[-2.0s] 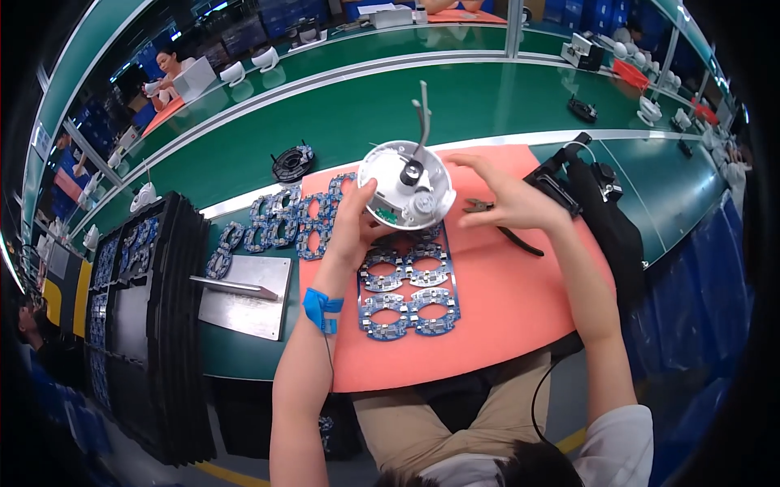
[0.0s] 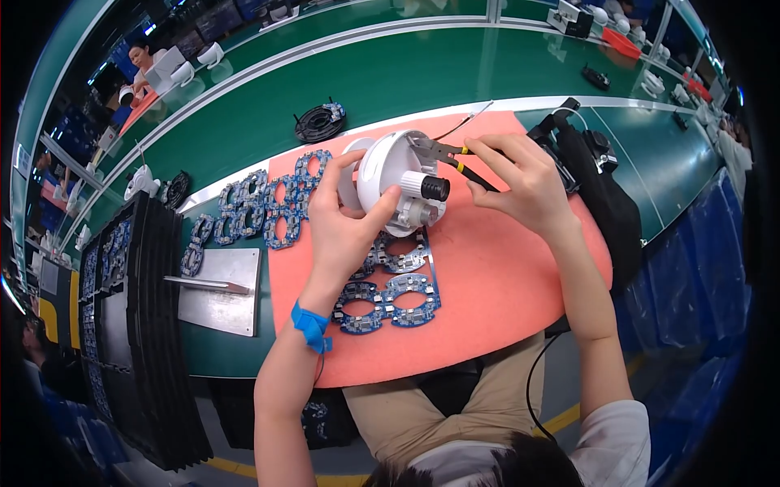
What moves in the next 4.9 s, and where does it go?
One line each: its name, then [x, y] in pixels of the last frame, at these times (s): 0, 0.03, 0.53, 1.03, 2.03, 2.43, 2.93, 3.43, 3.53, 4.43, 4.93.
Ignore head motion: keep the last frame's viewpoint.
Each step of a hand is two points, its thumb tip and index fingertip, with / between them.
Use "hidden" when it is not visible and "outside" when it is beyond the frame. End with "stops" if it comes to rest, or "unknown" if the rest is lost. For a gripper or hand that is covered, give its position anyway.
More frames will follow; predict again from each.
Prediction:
white camera housing: [396, 180] [396, 180] [391, 181] [397, 177] [381, 168] [362, 159] [287, 132] [305, 133] [313, 131] [354, 79] [354, 79]
black and yellow cutting pliers: [458, 158] [458, 158] [456, 165] [458, 175] [502, 177] [487, 192] stops
blue ring-shaped circuit board: hidden hidden hidden hidden hidden hidden hidden hidden hidden [311, 199] [361, 181]
left hand: [396, 189]/[367, 157] [396, 189]/[367, 157] [394, 188]/[366, 157] [391, 188]/[364, 158] [364, 178]/[341, 153] [321, 162]/[344, 157] [287, 153]/[307, 144] [336, 167]/[328, 151] [337, 170]/[330, 151] [334, 202]/[309, 199] [344, 180]/[341, 178]
right hand: [476, 181]/[473, 145] [476, 182]/[474, 146] [475, 185]/[473, 153] [471, 194]/[468, 166] [512, 199]/[496, 175] [440, 209]/[427, 165] [355, 150]/[332, 128] [337, 155]/[335, 143] [343, 169]/[342, 156] [379, 118]/[382, 117] [388, 172]/[386, 167]

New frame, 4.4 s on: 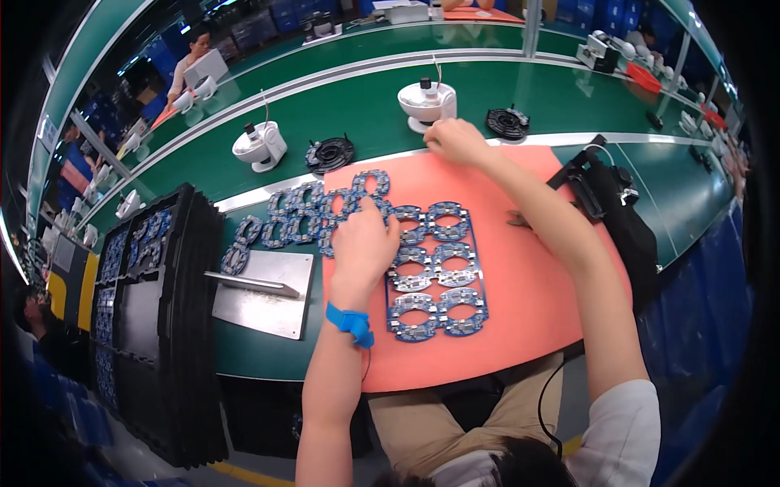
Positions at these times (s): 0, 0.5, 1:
blue ring-shaped circuit board: [373, 212] [423, 200] [411, 205]
left hand: [395, 216]/[370, 212] [410, 197]/[404, 195] [397, 201]/[412, 203]
right hand: [435, 144]/[437, 144] [449, 193]/[446, 190] [438, 207]/[439, 198]

